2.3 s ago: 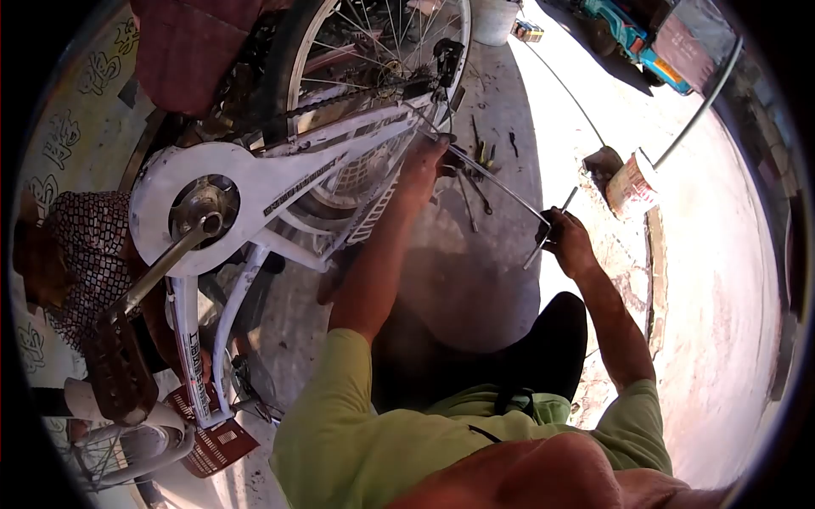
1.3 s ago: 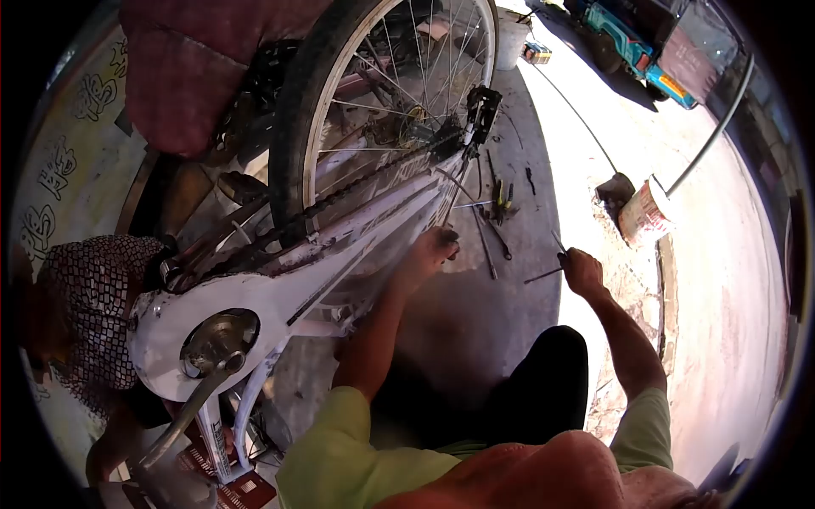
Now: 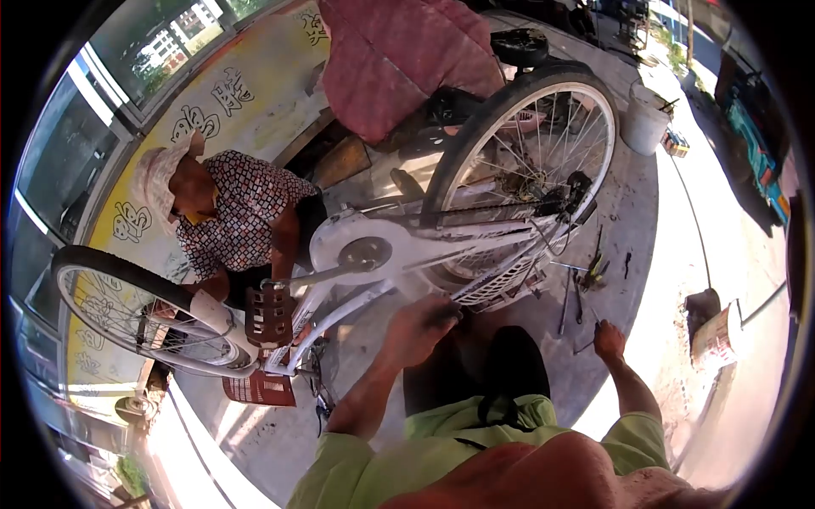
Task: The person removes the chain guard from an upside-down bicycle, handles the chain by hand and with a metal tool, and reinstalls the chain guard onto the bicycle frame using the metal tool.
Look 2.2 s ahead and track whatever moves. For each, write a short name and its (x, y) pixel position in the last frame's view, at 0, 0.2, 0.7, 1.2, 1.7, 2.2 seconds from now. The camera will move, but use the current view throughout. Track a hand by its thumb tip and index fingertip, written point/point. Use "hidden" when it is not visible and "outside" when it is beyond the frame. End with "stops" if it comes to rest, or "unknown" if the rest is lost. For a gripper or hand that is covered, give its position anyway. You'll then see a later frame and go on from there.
metal T-handle socket wrench: (587, 345) (587, 345) (618, 246) (334, 74) (268, 125) (233, 146)
left hand: (450, 320)/(452, 306) (433, 336)/(437, 321) (309, 334)/(304, 291) (333, 205)/(332, 195) (319, 191)/(317, 199) (306, 190)/(311, 184)
right hand: (599, 326)/(602, 331) (599, 329)/(604, 334) (693, 199)/(692, 208) outside outside/(214, 1) (154, 24)/(135, 72)

